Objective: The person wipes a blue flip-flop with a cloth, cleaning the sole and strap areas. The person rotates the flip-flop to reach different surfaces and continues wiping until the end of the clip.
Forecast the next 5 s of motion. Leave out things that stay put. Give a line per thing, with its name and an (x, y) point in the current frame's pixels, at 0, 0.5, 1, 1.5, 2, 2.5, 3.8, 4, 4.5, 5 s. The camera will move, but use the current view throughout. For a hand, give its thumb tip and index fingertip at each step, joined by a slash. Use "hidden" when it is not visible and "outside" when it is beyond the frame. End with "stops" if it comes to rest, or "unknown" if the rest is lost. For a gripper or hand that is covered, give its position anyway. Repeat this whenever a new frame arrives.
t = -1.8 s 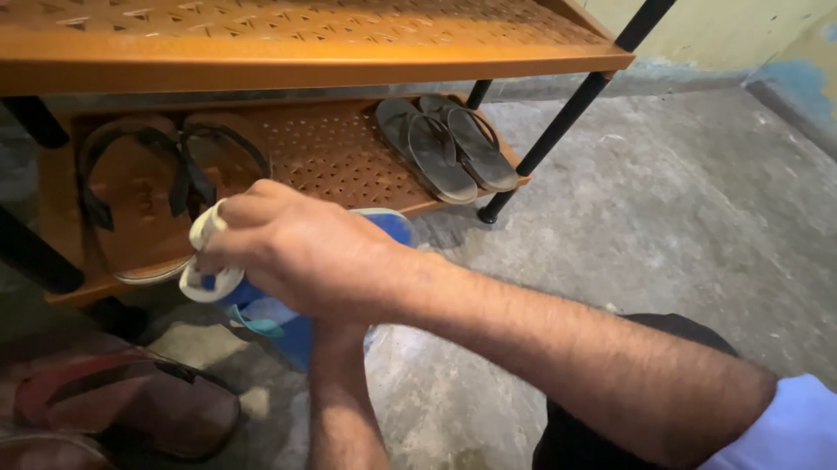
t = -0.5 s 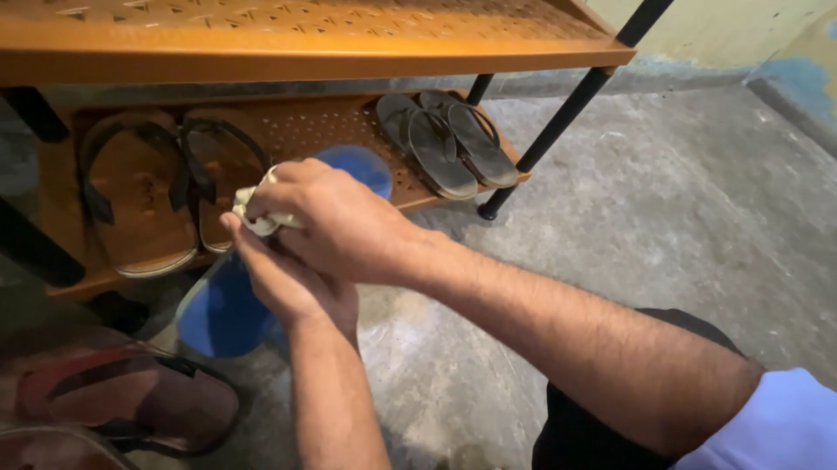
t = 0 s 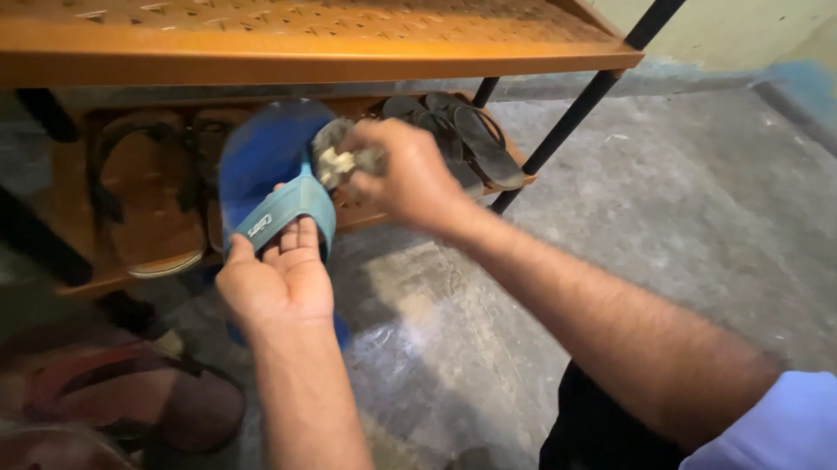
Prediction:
blue flip-flop with teal straps: (272, 189) (272, 194) (336, 214) (331, 224) (299, 255) (266, 240) (272, 230) (258, 224) (272, 229) (259, 224)
cream cleaning cloth: (340, 157) (335, 218) (353, 172) (340, 181) (345, 216) (373, 202) (352, 189) (381, 172) (384, 164) (319, 179)
left hand: (227, 235)/(258, 200) (237, 254)/(259, 217) (310, 218)/(262, 202) (339, 230)/(305, 196) (287, 230)/(277, 236) (256, 215)/(246, 217) (297, 221)/(278, 212) (274, 205)/(272, 225) (286, 216)/(280, 241) (320, 221)/(305, 241)
right hand: (357, 180)/(346, 151) (322, 263)/(324, 215) (364, 217)/(346, 178) (369, 225)/(348, 195) (360, 215)/(354, 213) (391, 200)/(381, 190) (358, 175)/(359, 160) (393, 156)/(381, 140) (392, 164)/(385, 153) (316, 190)/(303, 179)

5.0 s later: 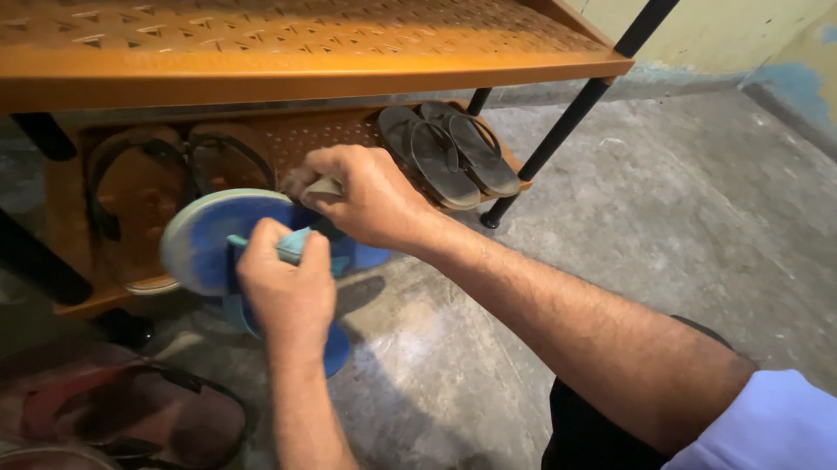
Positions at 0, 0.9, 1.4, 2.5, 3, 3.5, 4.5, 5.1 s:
blue flip-flop with teal straps: (255, 235) (261, 232) (283, 219) (309, 180) (242, 242) (309, 224) (225, 260) (224, 268)
cream cleaning cloth: (314, 189) (364, 171) (355, 210) (351, 138) (263, 200) (221, 220) (347, 231) (266, 178)
left hand: (316, 230)/(301, 251) (269, 220)/(265, 243) (232, 226)/(242, 237) (318, 244)/(264, 253) (269, 236)/(273, 214) (248, 291)/(261, 247) (264, 255)/(243, 275) (289, 242)/(214, 259)
right hand: (311, 201)/(298, 190) (382, 178)/(373, 162) (339, 220)/(333, 215) (329, 174)/(341, 142) (291, 236)/(290, 203) (209, 285)/(172, 260) (349, 217)/(345, 216) (293, 200)/(271, 167)

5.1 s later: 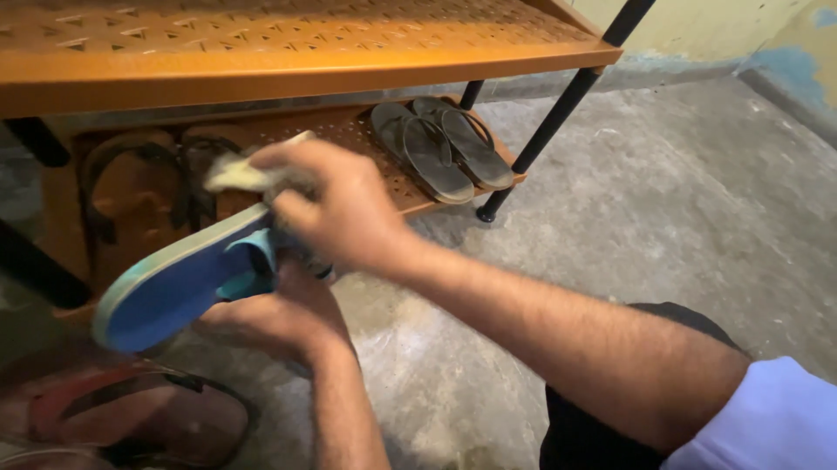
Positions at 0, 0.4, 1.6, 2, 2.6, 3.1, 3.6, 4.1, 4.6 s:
blue flip-flop with teal straps: (209, 268) (208, 270) (226, 258) (219, 259) (208, 273) (220, 257) (220, 265) (216, 268) (211, 266)
cream cleaning cloth: (249, 174) (207, 211) (360, 180) (338, 242) (253, 188) (278, 183) (303, 177) (303, 179) (335, 198)
left hand: (277, 239)/(198, 259) (200, 303)/(236, 214) (269, 252)/(235, 278) (259, 252)/(229, 277) (275, 250)/(223, 281) (261, 242)/(236, 277) (283, 248)/(229, 283) (279, 237)/(233, 281) (263, 253)/(218, 284)
right hand: (277, 196)/(253, 162) (237, 236)/(206, 204) (371, 183)/(375, 169) (331, 237)/(323, 241) (251, 241)/(237, 228) (327, 240)/(315, 218) (290, 191)/(286, 176) (309, 221)/(298, 210) (323, 217)/(327, 205)

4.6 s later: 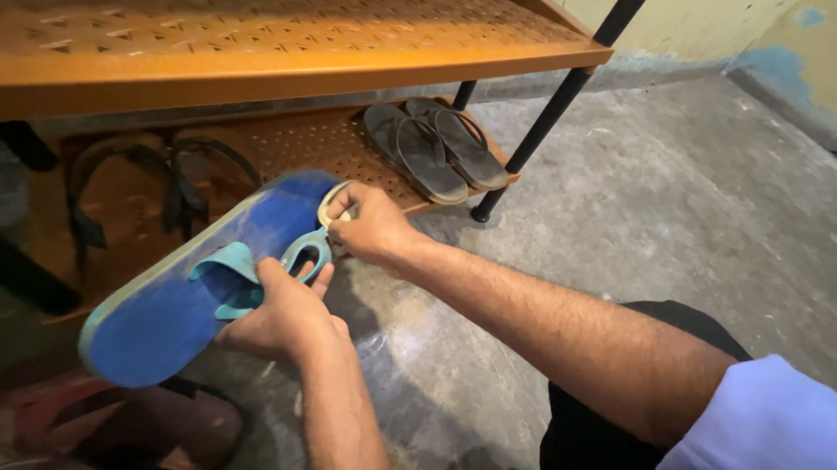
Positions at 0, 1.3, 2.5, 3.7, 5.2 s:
blue flip-flop with teal straps: (216, 274) (315, 234) (302, 243) (285, 223) (302, 214)
cream cleaning cloth: (336, 206) (336, 188) (251, 201) (317, 236) (339, 200)
left hand: (267, 261)/(223, 291) (323, 246)/(315, 243) (325, 244)/(322, 226) (310, 243)/(307, 234) (326, 239)/(321, 235)
right hand: (325, 225)/(328, 214) (338, 206)/(331, 184) (285, 203)/(275, 179) (331, 230)/(310, 208) (345, 226)/(355, 218)

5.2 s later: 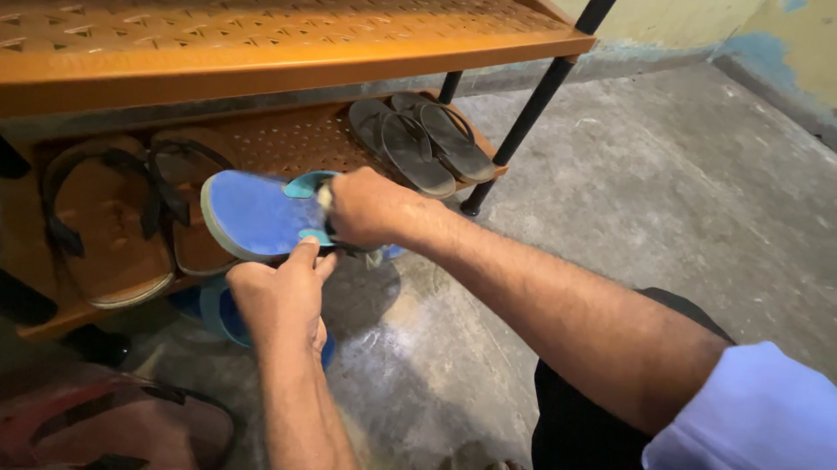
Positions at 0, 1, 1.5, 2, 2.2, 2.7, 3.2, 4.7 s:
blue flip-flop with teal straps: (288, 215) (236, 249) (239, 252) (245, 238) (283, 233) (266, 236) (237, 232) (240, 253)
cream cleaning cloth: (326, 200) (330, 187) (303, 205) (352, 172) (330, 179) (315, 187) (341, 183) (283, 196)
left hand: (314, 240)/(309, 236) (231, 269)/(222, 256) (240, 275)/(255, 273) (237, 269)/(237, 252) (276, 264)/(261, 242) (261, 267)/(238, 240) (229, 262)/(226, 245) (274, 253)/(275, 254)
right hand: (332, 226)/(343, 218) (361, 185)/(360, 159) (295, 234)/(309, 226) (373, 176)/(368, 147) (346, 173)/(332, 149) (336, 177)/(319, 178) (348, 200)/(354, 185) (297, 232)/(269, 211)

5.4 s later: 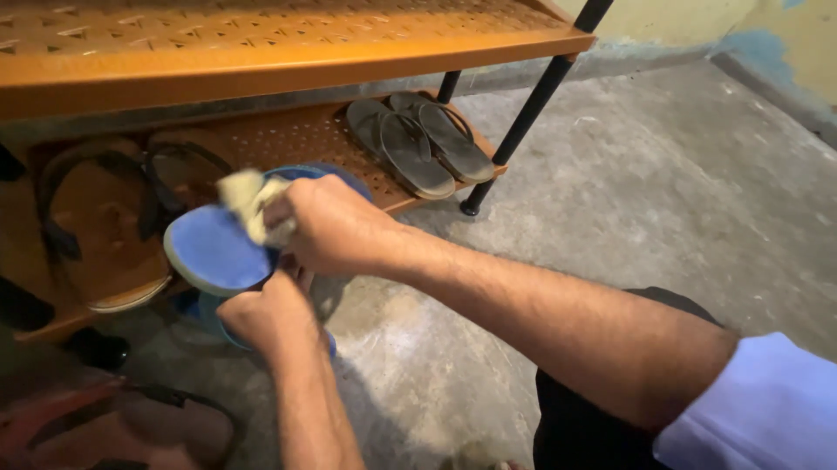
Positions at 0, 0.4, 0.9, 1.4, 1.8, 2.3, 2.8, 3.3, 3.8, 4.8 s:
blue flip-flop with teal straps: (242, 242) (249, 247) (317, 187) (234, 248) (252, 229) (207, 263) (213, 274) (236, 260) (212, 247) (191, 265)
cream cleaning cloth: (258, 205) (211, 208) (189, 224) (233, 215) (322, 196) (274, 203) (270, 240) (327, 184) (307, 190) (305, 247)
left hand: (292, 243)/(272, 234) (302, 237)/(279, 226) (307, 228)/(278, 215) (287, 244)/(264, 227) (264, 257)/(256, 246) (245, 227)/(227, 241) (244, 251)/(220, 258) (270, 250)/(245, 260) (266, 235)/(216, 248) (208, 252)/(215, 264)
right hand: (302, 235)/(275, 221) (274, 235)/(248, 217) (251, 251)/(224, 242) (284, 229)/(262, 214) (326, 155)/(334, 135) (306, 245)/(269, 217) (305, 266)/(256, 267) (334, 192)/(310, 163) (327, 207)/(307, 193) (278, 246)/(282, 242)

